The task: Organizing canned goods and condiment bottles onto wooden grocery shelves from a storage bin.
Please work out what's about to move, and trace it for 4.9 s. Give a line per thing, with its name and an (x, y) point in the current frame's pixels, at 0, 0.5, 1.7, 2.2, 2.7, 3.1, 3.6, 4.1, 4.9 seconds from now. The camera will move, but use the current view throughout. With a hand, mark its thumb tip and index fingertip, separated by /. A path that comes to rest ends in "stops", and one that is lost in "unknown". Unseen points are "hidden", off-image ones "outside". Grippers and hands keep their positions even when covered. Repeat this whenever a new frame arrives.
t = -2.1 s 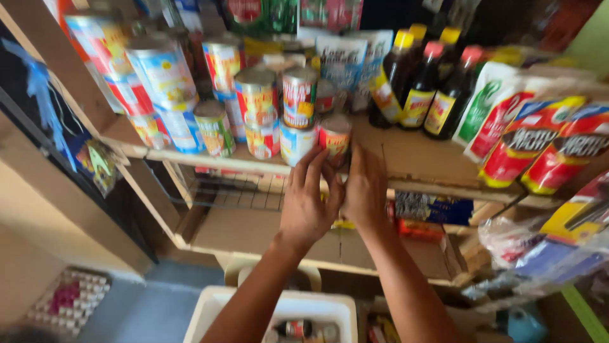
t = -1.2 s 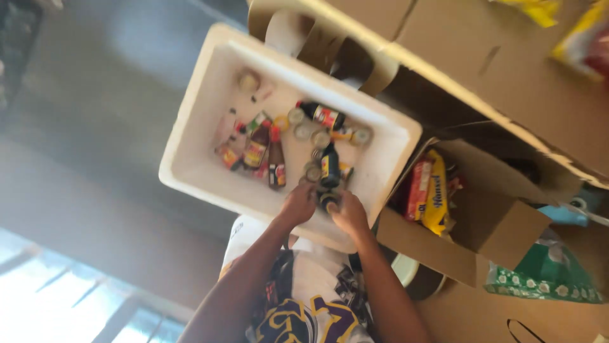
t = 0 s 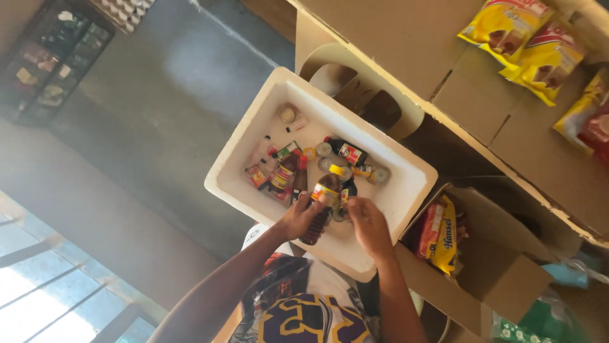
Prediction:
dark sauce bottle with yellow cap: (321, 205) (340, 186) (320, 188) (298, 204) (291, 186) (297, 189) (310, 193) (306, 215) (328, 239)
left hand: (323, 197)/(324, 206) (323, 185)/(332, 176) (350, 128)/(354, 144) (315, 133)/(344, 159) (309, 143)/(320, 141) (310, 175)/(322, 157) (313, 211)/(320, 158) (311, 223)/(323, 185) (330, 214)/(347, 195)
right hand: (352, 204)/(347, 202) (331, 213)/(351, 186) (283, 204)/(320, 188) (301, 237)/(274, 203) (269, 207)/(281, 191) (292, 212)/(274, 200) (275, 212)/(303, 196) (274, 223)/(304, 199) (299, 252)/(310, 234)

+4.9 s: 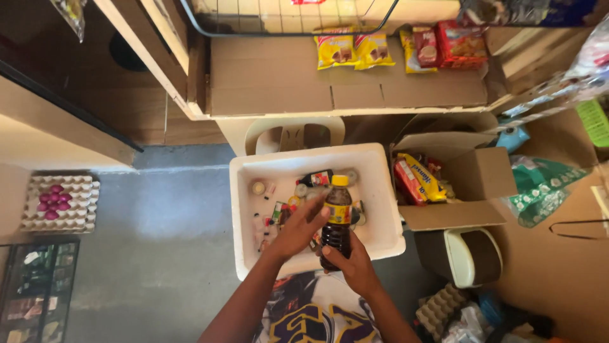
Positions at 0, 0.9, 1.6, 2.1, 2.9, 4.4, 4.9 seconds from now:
dark sauce bottle with yellow cap: (336, 224) (349, 200) (393, 191) (433, 196) (476, 190) outside outside
left hand: (326, 210)/(328, 196) (348, 205)/(345, 189) (406, 208)/(373, 182) (439, 217)/(409, 190) (460, 192)/(444, 177) outside outside
right hand: (328, 248)/(327, 235) (351, 227)/(346, 209) (368, 225)/(393, 190) (404, 234)/(417, 199) (448, 220)/(459, 181) outside outside

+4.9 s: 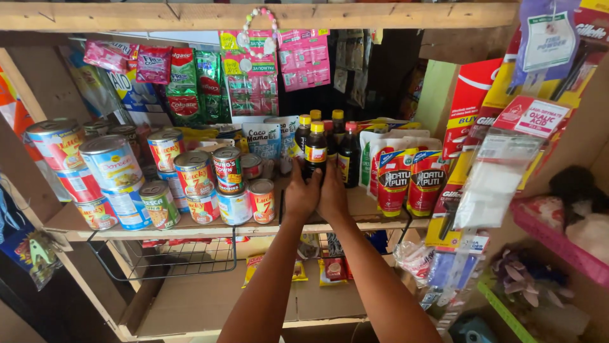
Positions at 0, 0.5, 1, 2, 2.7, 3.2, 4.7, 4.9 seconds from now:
left hand: (318, 172)/(293, 158) (318, 174)/(300, 159) (316, 178)/(296, 157) (312, 177)/(301, 167) (309, 175)/(307, 172) outside outside outside
right hand: (313, 177)/(327, 155) (315, 178)/(330, 157) (318, 179)/(328, 161) (312, 182)/(325, 166) (318, 174)/(325, 170) outside outside outside

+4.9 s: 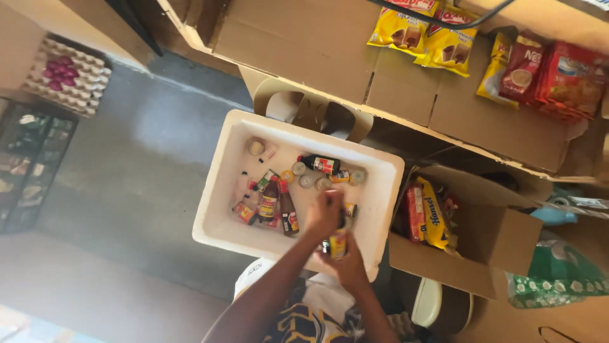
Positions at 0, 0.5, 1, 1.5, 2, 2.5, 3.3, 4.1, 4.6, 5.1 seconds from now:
dark soy sauce bottle with red cap and yellow label: (337, 235) (385, 267) (368, 240) (363, 250) (349, 245) (367, 242) (368, 240) (365, 241) (365, 239) (369, 249)
left hand: (341, 204)/(340, 193) (417, 249)/(404, 243) (386, 224)/(372, 208) (358, 218)/(365, 219) (350, 220)/(346, 207) (358, 239)/(364, 220) (383, 266)/(356, 225) (375, 269)/(360, 233) (384, 269)/(351, 233) (381, 281)/(366, 240)
right hand: (319, 253)/(326, 242) (367, 288)/(371, 265) (357, 266)/(357, 236) (370, 285)/(352, 255) (350, 278)/(347, 257) (375, 273)/(360, 254) (353, 275)/(368, 246) (358, 277)/(361, 241) (354, 277)/(367, 244) (366, 283)/(363, 250)

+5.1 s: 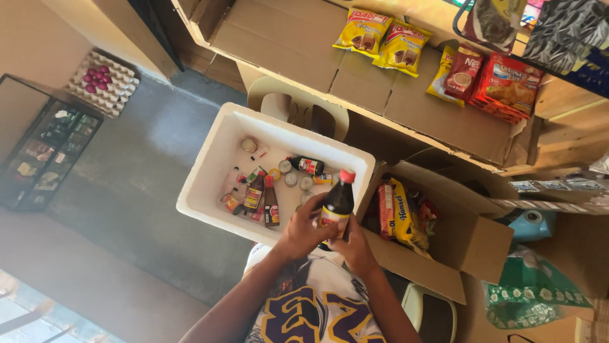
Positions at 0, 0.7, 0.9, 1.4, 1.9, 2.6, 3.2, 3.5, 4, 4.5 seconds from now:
dark soy sauce bottle with red cap and yellow label: (336, 209) (339, 211) (341, 213) (363, 208) (395, 207) outside outside outside outside outside
left hand: (340, 226)/(331, 195) (348, 236)/(330, 202) (350, 237)/(332, 203) (370, 232)/(359, 191) (401, 234)/(390, 191) outside outside outside outside outside
right hand: (332, 240)/(332, 212) (322, 242)/(338, 208) (323, 242)/(340, 209) (338, 233)/(364, 199) (362, 225)/(393, 197) outside outside outside outside outside

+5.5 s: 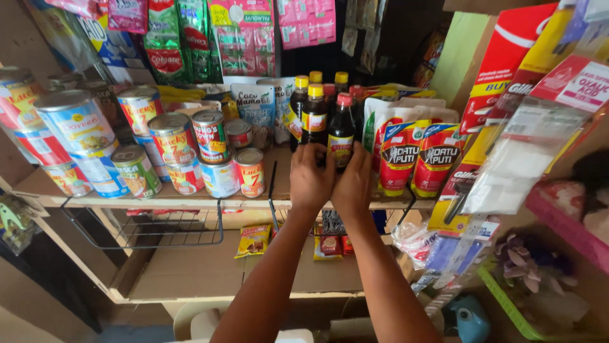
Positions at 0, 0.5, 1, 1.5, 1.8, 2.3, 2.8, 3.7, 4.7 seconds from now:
left hand: (331, 156)/(319, 147) (304, 239)/(299, 232) outside outside outside outside (216, 341)/(239, 342) outside outside
right hand: (334, 159)/(356, 142) (302, 257)/(308, 230) outside outside outside outside outside outside outside

